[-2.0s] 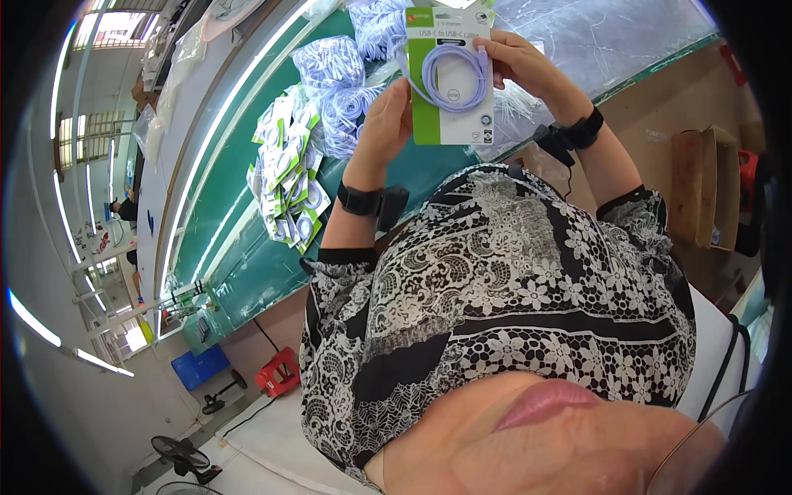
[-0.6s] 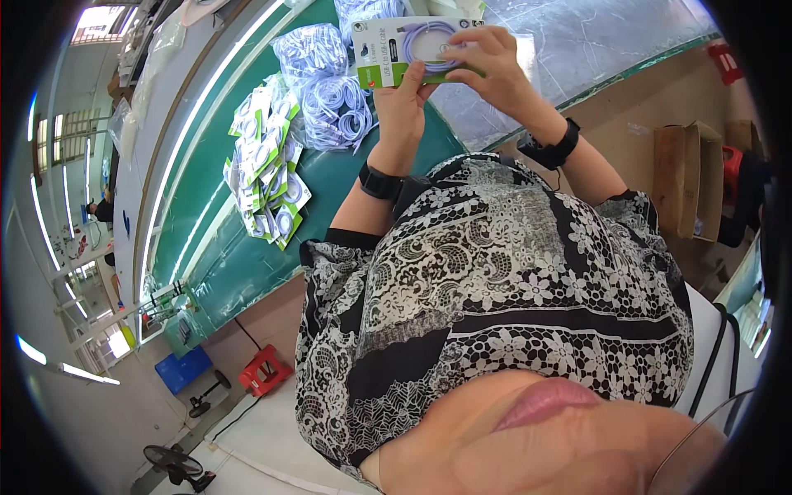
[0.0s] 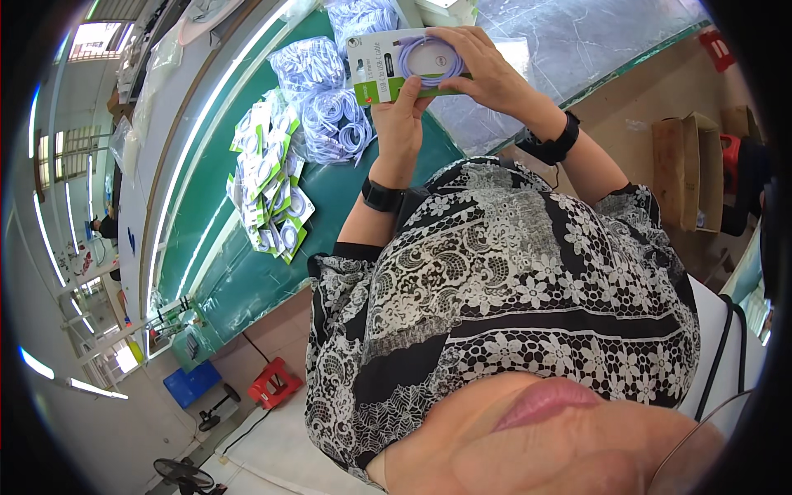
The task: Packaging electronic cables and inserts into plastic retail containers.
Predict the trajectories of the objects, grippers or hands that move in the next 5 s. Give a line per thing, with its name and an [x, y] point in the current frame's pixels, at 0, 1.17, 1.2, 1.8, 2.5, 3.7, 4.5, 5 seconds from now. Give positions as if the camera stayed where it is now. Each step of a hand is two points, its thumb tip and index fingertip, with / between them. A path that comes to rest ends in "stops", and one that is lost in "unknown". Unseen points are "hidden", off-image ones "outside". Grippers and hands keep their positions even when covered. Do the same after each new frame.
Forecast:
green and white retail card with coiled lavender cable: [408, 64] [418, 66] [417, 66] [420, 68] [354, 129] [403, 149] [382, 41] [331, 67]
white twist tie: hidden hidden hidden hidden hidden [490, 135] [460, 83] [389, 93]
left hand: [412, 79]/[403, 62] [422, 82]/[421, 67] [423, 82]/[423, 67] [412, 86]/[408, 71] [350, 146]/[341, 133] [389, 169]/[392, 160] [365, 73]/[386, 69] [347, 94]/[353, 94]
right hand: [448, 79]/[433, 31] [447, 81]/[449, 74] [448, 81]/[449, 74] [495, 50]/[496, 34] [480, 54]/[485, 52] [499, 135]/[498, 132] [475, 85]/[468, 78] [423, 87]/[421, 84]

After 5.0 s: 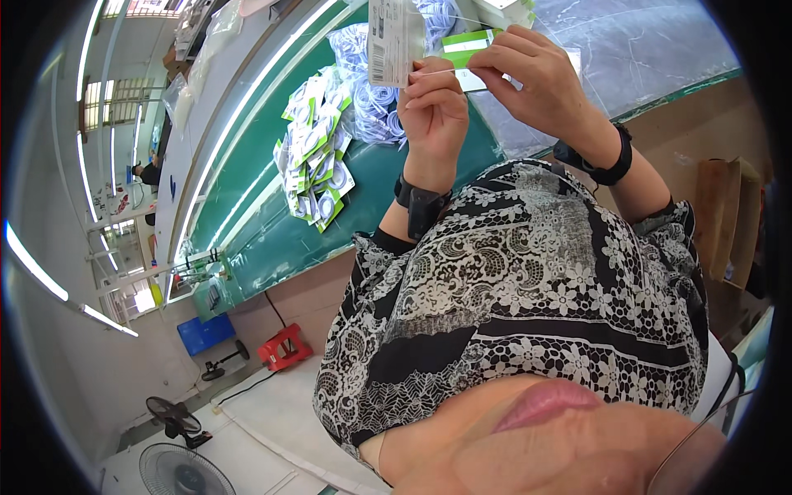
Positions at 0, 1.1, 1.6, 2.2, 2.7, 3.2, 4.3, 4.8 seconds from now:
green and white retail card with coiled lavender cable: [395, 37] [468, 23] [459, 34] [456, 39] [520, 69] [526, 56] [504, 57] [464, 4]
white twist tie: [450, 71] [466, 68] [487, 74] [476, 78] [487, 43] outside hidden [495, 19]
left hand: [407, 66]/[414, 67] [453, 53]/[463, 40] [465, 59]/[461, 43] [452, 61]/[457, 50] [496, 83]/[486, 62] [494, 63]/[485, 36] [494, 59]/[486, 36] [462, 36]/[466, 20]
right hand: [485, 70]/[483, 66] [501, 53]/[495, 41] [510, 46]/[502, 35] [499, 87]/[485, 63] [506, 72]/[498, 66] [500, 67]/[501, 53] [534, 59]/[549, 29] [520, 35]/[514, 12]

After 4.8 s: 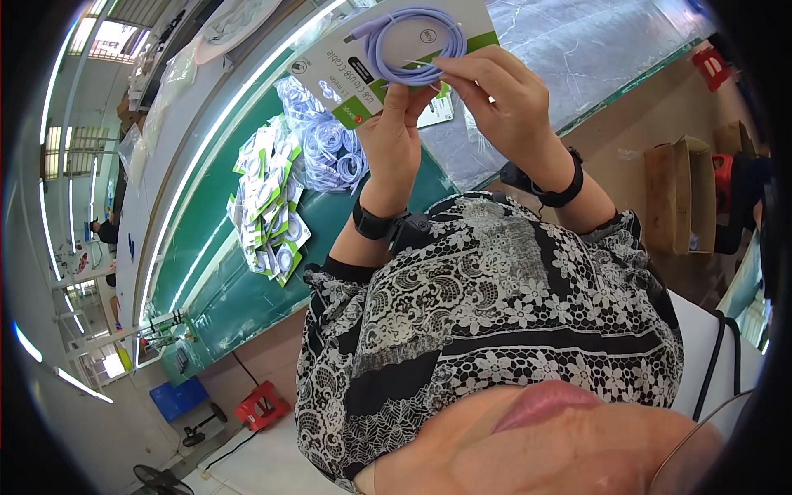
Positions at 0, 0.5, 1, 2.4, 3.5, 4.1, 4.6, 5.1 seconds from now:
green and white retail card with coiled lavender cable: [398, 52] [393, 51] [396, 53] [425, 72] [431, 74] [420, 79] [435, 96] [428, 89]
white twist tie: [427, 64] [431, 59] [433, 53] [440, 106] hidden hidden hidden hidden
left hand: [398, 84]/[401, 67] [399, 82]/[391, 61] [404, 82]/[397, 69] [408, 105]/[415, 87] [438, 100]/[433, 88] [443, 97]/[432, 87] [438, 119]/[437, 106] [442, 119]/[433, 99]
right hand: [452, 77]/[444, 55] [465, 80]/[448, 54] [466, 80]/[449, 54] [448, 96]/[444, 76] [474, 62]/[484, 18] [466, 68]/[478, 33] [454, 108]/[440, 84] [430, 108]/[420, 82]

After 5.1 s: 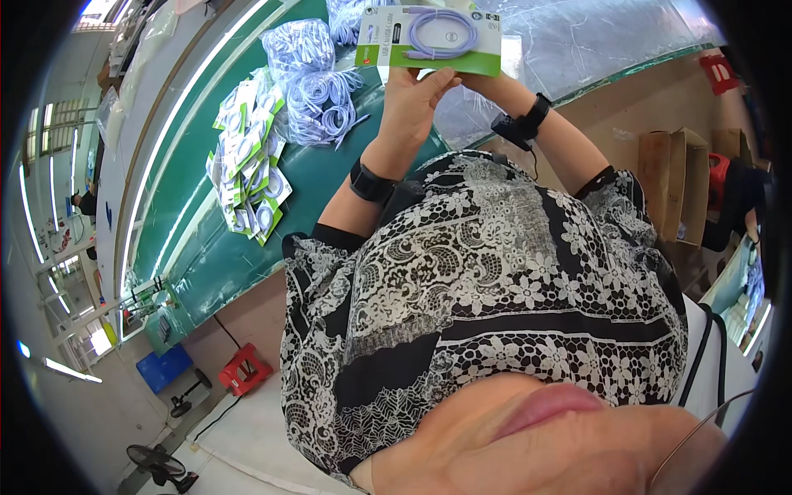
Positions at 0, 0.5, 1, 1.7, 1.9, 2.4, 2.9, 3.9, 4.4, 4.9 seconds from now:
green and white retail card with coiled lavender cable: [429, 38] [423, 47] [456, 102] [457, 109] [454, 110] [453, 106] [445, 86] [451, 97] [436, 86] [437, 90]
left hand: [444, 69]/[435, 49] [404, 64]/[409, 49] [446, 99]/[439, 96] [450, 111]/[435, 106] [447, 110]/[431, 104] [443, 105]/[433, 105] [419, 93]/[421, 89] [411, 104]/[426, 96] [398, 93]/[412, 91] [426, 86]/[390, 49]
right hand: [430, 59]/[421, 31] [484, 38]/[479, 30] [456, 83]/[444, 77] [452, 92]/[448, 85] [444, 88]/[444, 81] [444, 89]/[437, 84] [458, 84]/[448, 62] [453, 110]/[447, 84] [452, 99]/[447, 75] [448, 105]/[452, 84]

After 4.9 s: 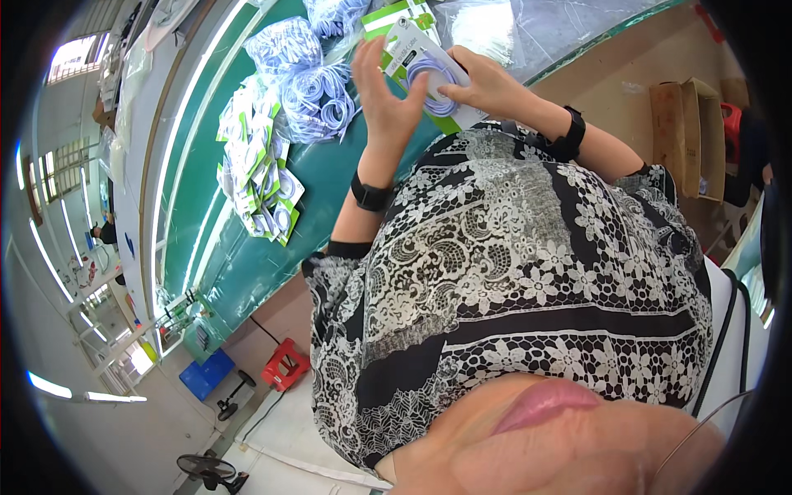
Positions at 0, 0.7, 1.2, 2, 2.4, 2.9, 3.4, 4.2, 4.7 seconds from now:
green and white retail card with coiled lavender cable: [431, 74] [427, 83] [408, 51] [426, 59] [410, 45] [394, 46] [364, 109] [370, 73] [357, 21]
white twist tie: hidden hidden hidden hidden hidden hidden hidden [490, 87] [466, 71]
left hand: [416, 73]/[370, 42] [437, 92]/[408, 61] [418, 74]/[421, 61] [421, 85]/[440, 77] [404, 72]/[425, 62] [399, 73]/[396, 57] [375, 125]/[373, 112] [338, 68]/[352, 54] [334, 40]/[358, 23]
right hand: [444, 89]/[446, 66] [445, 96]/[445, 79] [442, 54]/[440, 30] [448, 91]/[439, 75] [456, 79]/[450, 45] [455, 17]/[452, 11] [482, 83]/[483, 80] [495, 92]/[492, 88] [480, 68]/[477, 59]

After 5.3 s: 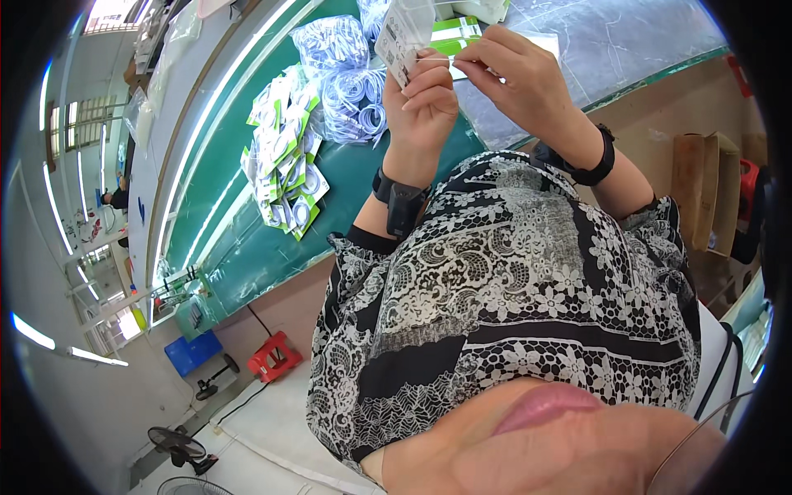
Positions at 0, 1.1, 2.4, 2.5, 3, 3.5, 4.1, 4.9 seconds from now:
green and white retail card with coiled lavender cable: [406, 31] [418, 25] [530, 86] [536, 99] [543, 120] [542, 124] [546, 133] [500, 85]
white twist tie: [439, 58] [475, 77] [489, 32] [504, 32] [514, 31] [515, 33] [520, 30] hidden
left hand: [400, 52]/[417, 53] [417, 54]/[426, 31] [460, 81]/[467, 63] [458, 82]/[475, 70] [461, 87]/[484, 78] [461, 91]/[481, 80] [469, 97]/[486, 86] [455, 84]/[453, 62]
right hand: [467, 64]/[471, 57] [479, 58]/[478, 36] [496, 83]/[493, 77] [500, 84]/[498, 78] [503, 84]/[501, 77] [509, 87]/[507, 78] [510, 91]/[508, 81] [497, 105]/[499, 96]

